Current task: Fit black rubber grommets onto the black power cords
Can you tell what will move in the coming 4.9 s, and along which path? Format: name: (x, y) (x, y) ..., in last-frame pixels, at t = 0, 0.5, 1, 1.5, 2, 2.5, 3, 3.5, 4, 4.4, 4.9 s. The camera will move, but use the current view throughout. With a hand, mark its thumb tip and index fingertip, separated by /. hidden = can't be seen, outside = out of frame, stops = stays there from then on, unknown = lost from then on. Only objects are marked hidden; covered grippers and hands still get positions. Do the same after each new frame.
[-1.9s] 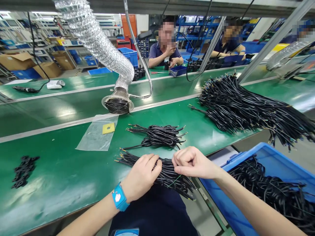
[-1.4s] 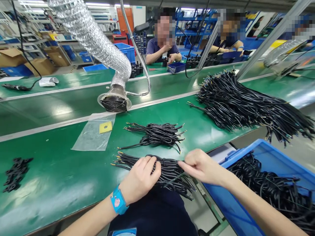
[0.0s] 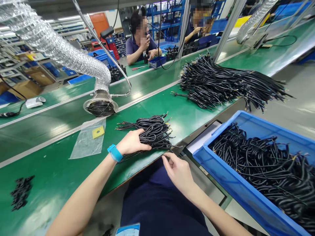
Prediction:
bundle of black power cords: (148, 139) (153, 154) (152, 136) (153, 141) (149, 135) (148, 134) (143, 144) (138, 144) (137, 144) (131, 145) (131, 145)
folded black power cord: hidden hidden hidden hidden hidden hidden hidden (127, 128) (129, 127) (128, 126) (131, 123)
left hand: (151, 147)/(148, 138) (145, 157)/(152, 144) (147, 137)/(150, 128) (160, 152)/(158, 131) (157, 134)/(157, 130) (156, 134)/(156, 127) (149, 144)/(149, 133) (148, 153)/(145, 136) (148, 145)/(149, 132) (145, 153)/(145, 142) (23, 170)/(30, 168)
right hand: (164, 157)/(163, 156) (158, 163)/(158, 154) (164, 155)/(168, 167) (147, 81)/(151, 91) (135, 86)/(137, 89) (134, 115)/(143, 118) (122, 126)/(131, 128) (114, 135)/(117, 133) (106, 137)/(109, 139) (103, 129)/(103, 132) (102, 129)/(102, 130)

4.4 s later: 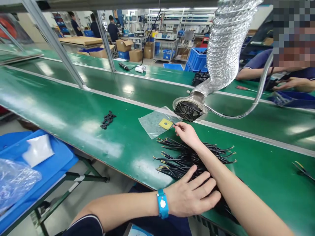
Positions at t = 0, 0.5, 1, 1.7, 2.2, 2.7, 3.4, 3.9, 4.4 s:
folded black power cord: (202, 147) (205, 145) (206, 147) (202, 141) stops
black rubber grommet: hidden hidden hidden (165, 118) (165, 119) (165, 118) (168, 122) (169, 123) (170, 124)
left hand: (208, 201)/(219, 192) (119, 110)/(121, 111) (117, 114)/(117, 116) (166, 117)/(167, 115) (165, 117)/(168, 115) (166, 117)/(168, 114) (169, 121)/(170, 116) (168, 124)/(171, 113) (169, 125)/(172, 113)
right hand: (175, 127)/(172, 128) (173, 125)/(170, 124) (174, 129)/(171, 131) (175, 119)/(173, 125) (175, 120)/(172, 126) (173, 122)/(172, 128) stops

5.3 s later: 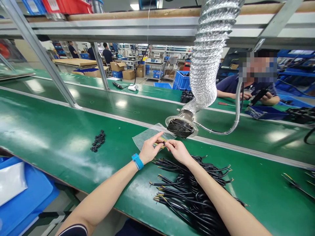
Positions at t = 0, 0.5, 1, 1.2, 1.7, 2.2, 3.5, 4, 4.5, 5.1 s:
folded black power cord: (194, 160) (199, 162) (196, 163) (194, 162) (199, 161) (269, 169) outside stops
folded black power cord: hidden hidden hidden hidden hidden hidden (201, 169) (200, 164) (198, 163) (194, 164)
left hand: (162, 144)/(165, 132) (169, 153)/(169, 154) (167, 145)/(166, 141) (166, 144)/(165, 141) (168, 145)/(167, 143) (176, 162)/(173, 165) (177, 160)/(178, 161) (172, 153)/(172, 157) (177, 172)/(187, 168) (175, 170)/(187, 172)
right hand: (165, 143)/(168, 150) (166, 141)/(166, 141) (165, 143)/(164, 144) (165, 144)/(163, 146) (164, 142)/(164, 149) (211, 125)/(206, 127) (179, 164)/(178, 163) (213, 150)/(218, 161) (178, 137)/(178, 140) (181, 137)/(180, 141)

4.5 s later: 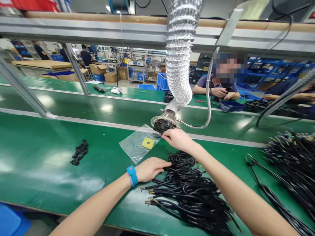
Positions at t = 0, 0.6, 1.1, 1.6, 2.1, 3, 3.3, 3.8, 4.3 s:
folded black power cord: (182, 159) (179, 160) (184, 161) (191, 161) (191, 172) (189, 165) (191, 166) (185, 159) (190, 159)
left hand: (165, 171)/(173, 166) (163, 170)/(174, 169) (181, 168)/(176, 161) (190, 165)/(189, 158) (194, 180)/(192, 165) (162, 149)/(157, 157) (152, 142)/(148, 148) (75, 143)/(77, 146) (80, 154)/(78, 159)
right hand: (163, 137)/(164, 140) (166, 137)/(166, 140) (170, 146)/(171, 149) (183, 138)/(183, 141) (171, 147)/(172, 150) (163, 152)/(163, 157) (163, 149)/(164, 155) (154, 145)/(153, 145) (156, 148)/(155, 149)

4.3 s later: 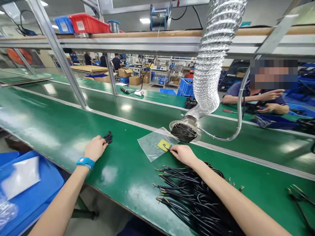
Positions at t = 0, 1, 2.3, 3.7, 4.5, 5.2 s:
folded black power cord: (209, 170) (209, 168) (208, 168) (212, 172) (219, 157) outside
black rubber grommet: hidden (164, 138) (168, 144) (171, 145) hidden hidden
left hand: (107, 143)/(105, 147) (166, 136)/(166, 139) (172, 144)/(170, 144) (174, 147)/(172, 145) (173, 146)/(168, 142) (169, 145)/(166, 144)
right hand: (172, 151)/(171, 152) (175, 142)/(173, 147) (173, 144)/(171, 147) (172, 144)/(172, 150) (203, 128)/(201, 133) outside

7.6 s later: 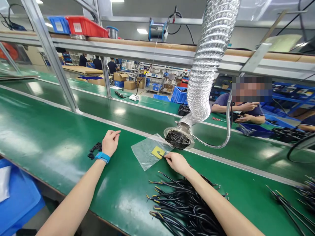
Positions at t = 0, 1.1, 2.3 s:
folded black power cord: (199, 181) (194, 168) (196, 169)
black rubber grommet: hidden (159, 145) (165, 151)
left hand: (119, 134)/(121, 132) (162, 146)/(160, 144) (167, 152)/(167, 151)
right hand: (168, 158)/(164, 159) (168, 150)/(165, 151) (165, 149)/(167, 158)

